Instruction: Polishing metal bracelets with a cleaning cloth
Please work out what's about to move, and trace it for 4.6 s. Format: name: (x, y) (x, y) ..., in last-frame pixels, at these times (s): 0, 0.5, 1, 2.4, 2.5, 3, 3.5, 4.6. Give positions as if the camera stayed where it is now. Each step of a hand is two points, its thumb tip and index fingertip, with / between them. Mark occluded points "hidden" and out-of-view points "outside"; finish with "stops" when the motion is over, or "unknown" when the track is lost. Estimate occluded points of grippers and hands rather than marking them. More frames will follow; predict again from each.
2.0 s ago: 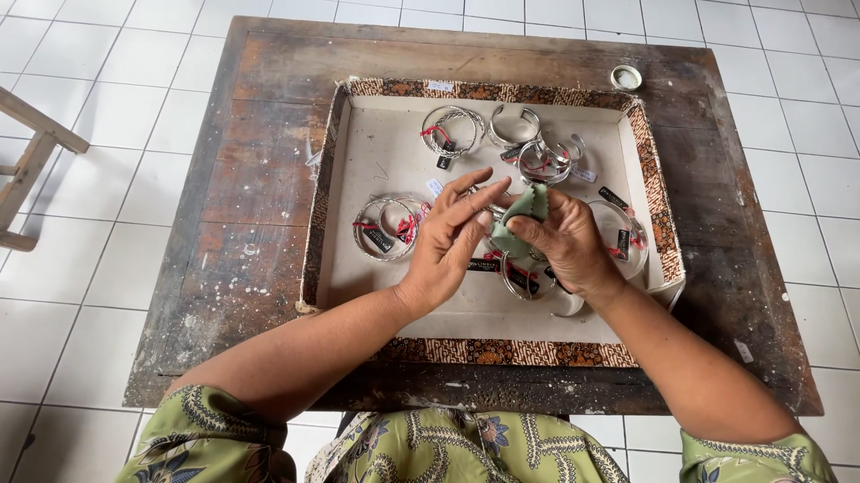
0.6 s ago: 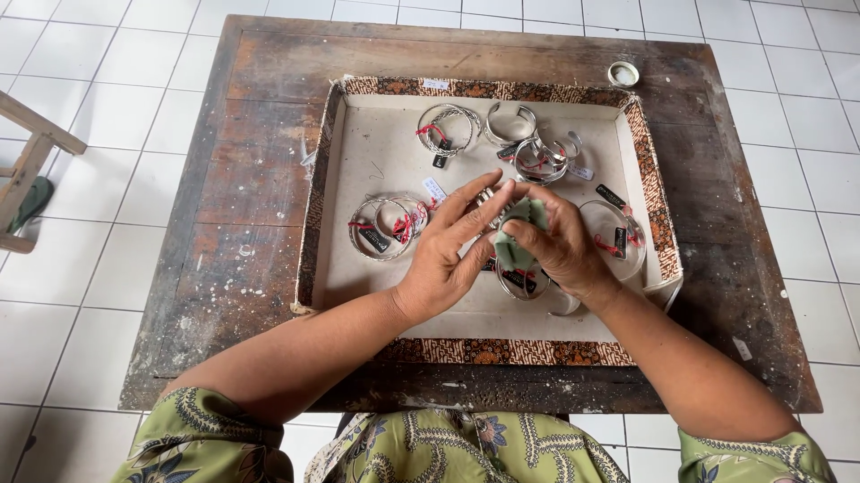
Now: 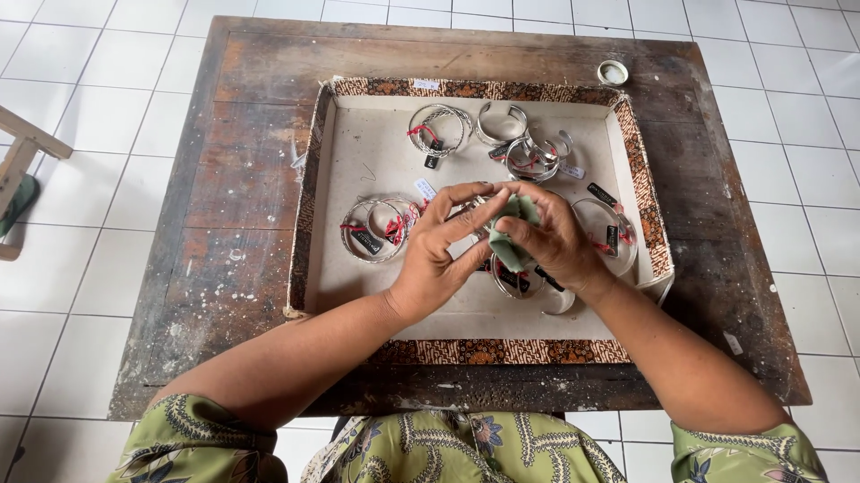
green polishing cloth: (512, 232) (509, 214) (510, 223) (507, 223) (506, 218) (500, 228) (504, 223) (500, 217)
wide multi-band silver bracelet: (486, 215) (484, 201) (484, 215) (483, 210) (480, 204) (477, 203) (470, 202) (466, 203)
left hand: (501, 240)/(503, 191) (475, 205)/(468, 160) (501, 233)/(499, 185) (492, 226)/(488, 184) (482, 214)/(480, 171) (472, 208)/(470, 161) (462, 204)/(458, 152) (450, 203)/(466, 159)
right hand: (498, 229)/(488, 195) (515, 209)/(490, 191) (503, 220)/(489, 204) (489, 228)/(489, 194) (491, 232)/(492, 194) (482, 250)/(488, 190) (483, 239)/(496, 186) (486, 230)/(492, 202)

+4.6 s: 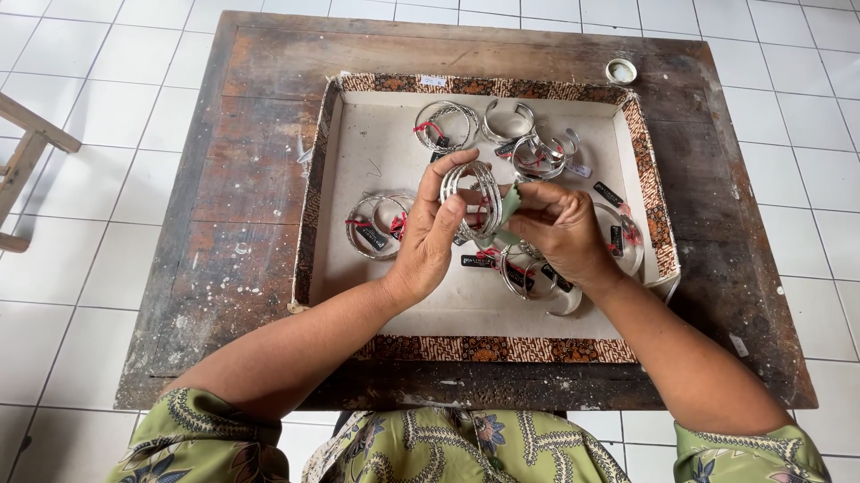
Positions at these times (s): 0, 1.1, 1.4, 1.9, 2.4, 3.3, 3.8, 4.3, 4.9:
green polishing cloth: (505, 215) (508, 246) (505, 236) (505, 242) (575, 179) hidden hidden (569, 195) (578, 169)
wide multi-band silver bracelet: (472, 200) (491, 243) (491, 241) (496, 239) (454, 182) (437, 180) (441, 183) (472, 209) (490, 229)
tangled bunch of silver bangles: hidden (519, 210) (519, 210) (519, 210) (519, 210) (505, 207) (523, 199) (541, 180) (566, 210)
left hand: (457, 199)/(472, 156) (502, 234)/(497, 208) (513, 251)/(493, 207) (503, 232)/(487, 191) (480, 203)/(450, 153) (464, 193)/(429, 143) (470, 196)/(434, 143) (505, 232)/(485, 167) (517, 262)/(519, 198)
right hand: (491, 227)/(497, 199) (510, 209)/(513, 215) (504, 213)/(516, 216) (504, 212)/(501, 194) (594, 175)/(569, 183) (484, 240)/(490, 220) (508, 237)/(516, 231) (536, 192)/(540, 198) (602, 149)/(595, 149)

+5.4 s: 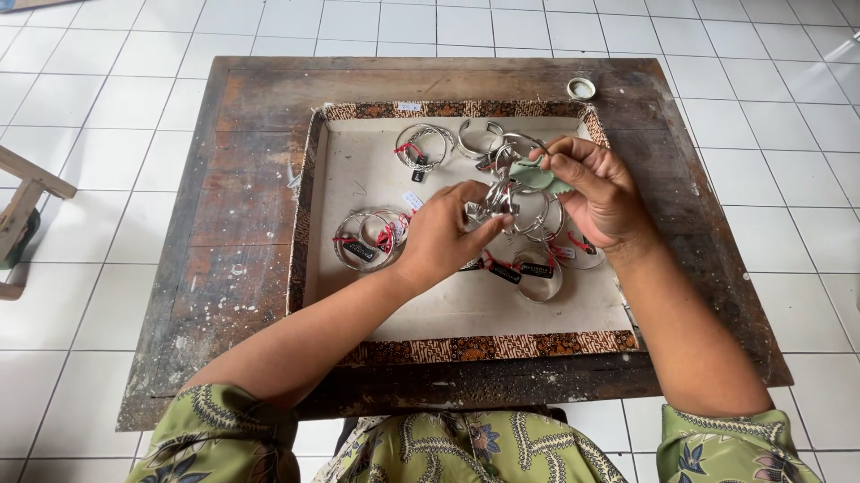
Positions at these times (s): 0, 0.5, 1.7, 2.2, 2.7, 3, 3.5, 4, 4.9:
green polishing cloth: (537, 176) (541, 186) (558, 183) (542, 189) (567, 173) (578, 161) (539, 190) (551, 191) (568, 182)
slim silver cuff bracelet: (517, 153) (512, 164) (513, 182) (509, 182) (528, 178) (531, 160) (521, 155) (505, 170) (551, 156)
tangled bunch of silver bangles: (513, 204) (502, 194) (489, 188) (496, 195) (499, 202) (501, 204) (501, 212) (489, 219) (483, 207)
left hand: (505, 222)/(489, 204) (468, 184)/(474, 184) (475, 187)/(466, 181) (479, 194)/(476, 182) (450, 192)/(462, 166) (455, 196)/(472, 150) (519, 214)/(517, 203) (516, 223)/(526, 211) (474, 188)/(474, 174)
right hand: (554, 160)/(549, 162) (534, 157)/(531, 164) (525, 176)/(528, 172) (519, 186)/(520, 186) (533, 164)/(530, 159) (544, 157)/(552, 150) (530, 160)/(536, 155) (516, 188)/(526, 171) (567, 140)/(560, 142)

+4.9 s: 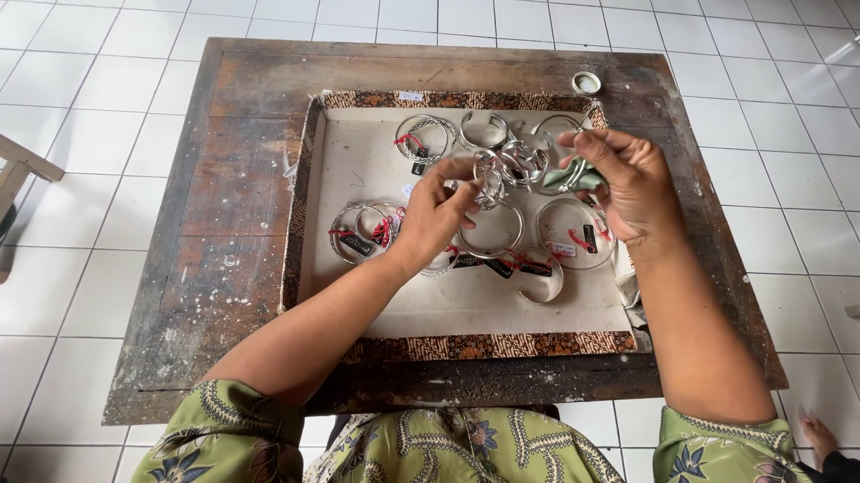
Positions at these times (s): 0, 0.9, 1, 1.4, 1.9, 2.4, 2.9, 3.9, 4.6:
green polishing cloth: (575, 178) (519, 193) (516, 182) (507, 187) (522, 197) (521, 209) (510, 192) (526, 205) (522, 197)
slim silver cuff bracelet: (559, 152) (503, 181) (498, 168) (503, 165) (505, 177) (500, 191) (499, 190) (509, 186) (507, 184)
tangled bunch of silver bangles: (490, 204) (480, 177) stops
left hand: (478, 182)/(478, 168) (501, 219)/(504, 204) (493, 203)/(498, 190) (492, 199)/(497, 192) (503, 217)/(505, 211) (509, 229)/(503, 222) stops
right hand: (577, 135)/(568, 137) (535, 169)/(521, 161) (540, 171)/(518, 153) (507, 191)/(506, 163) (531, 166)/(515, 176) (522, 171)/(507, 196) (521, 182)/(512, 202) (531, 196)/(515, 204) (526, 177)/(510, 187)

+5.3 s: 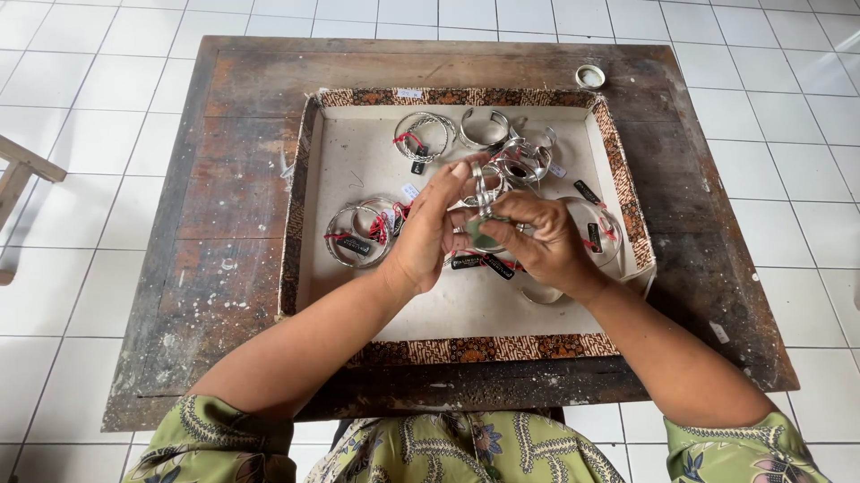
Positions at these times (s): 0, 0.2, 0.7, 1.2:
green polishing cloth: (486, 231) (483, 228) (493, 203) (484, 214)
left hand: (462, 168)/(482, 157) (482, 180)/(495, 181) (482, 180)/(483, 166) (472, 176)/(477, 169)
right hand: (477, 221)/(473, 232) (472, 224)/(475, 227) (501, 205)/(497, 177) (495, 213)/(499, 213)

